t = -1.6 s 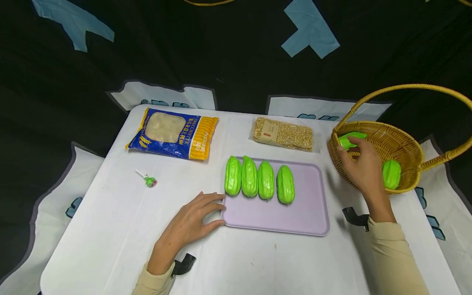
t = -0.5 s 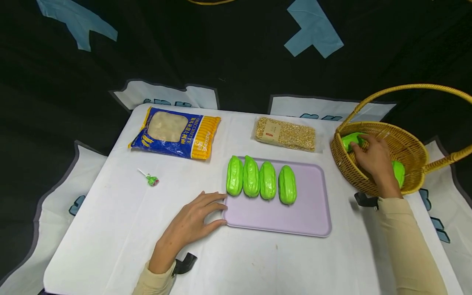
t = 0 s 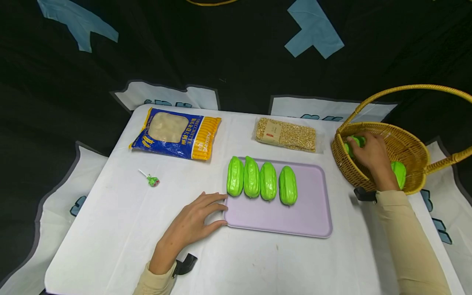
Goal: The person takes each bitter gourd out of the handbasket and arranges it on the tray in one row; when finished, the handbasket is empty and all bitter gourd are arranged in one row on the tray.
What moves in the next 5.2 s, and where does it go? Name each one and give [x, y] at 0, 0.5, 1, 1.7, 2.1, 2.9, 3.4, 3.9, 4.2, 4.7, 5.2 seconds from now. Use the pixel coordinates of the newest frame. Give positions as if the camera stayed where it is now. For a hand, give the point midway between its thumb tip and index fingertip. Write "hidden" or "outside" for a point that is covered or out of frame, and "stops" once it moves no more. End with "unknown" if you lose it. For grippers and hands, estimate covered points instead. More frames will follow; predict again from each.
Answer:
green bitter gourd: [355, 143] [356, 144] [363, 147] [364, 148] [349, 161] [313, 185] [303, 185] stops
right hand: [346, 136] [347, 140] [356, 140] [359, 141] [342, 157] [306, 179] [296, 178] [294, 175] [295, 173] [304, 170] [324, 166]

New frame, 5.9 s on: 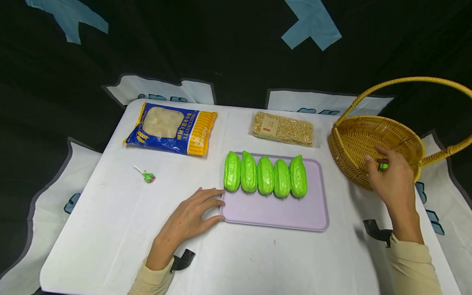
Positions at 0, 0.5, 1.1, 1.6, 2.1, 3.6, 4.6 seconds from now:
green bitter gourd: [385, 167] [387, 167] [388, 166] [382, 165] [380, 163] [363, 162] [321, 180]
right hand: [364, 152] [372, 155] [377, 155] [377, 156] [374, 157] [358, 154] [315, 170]

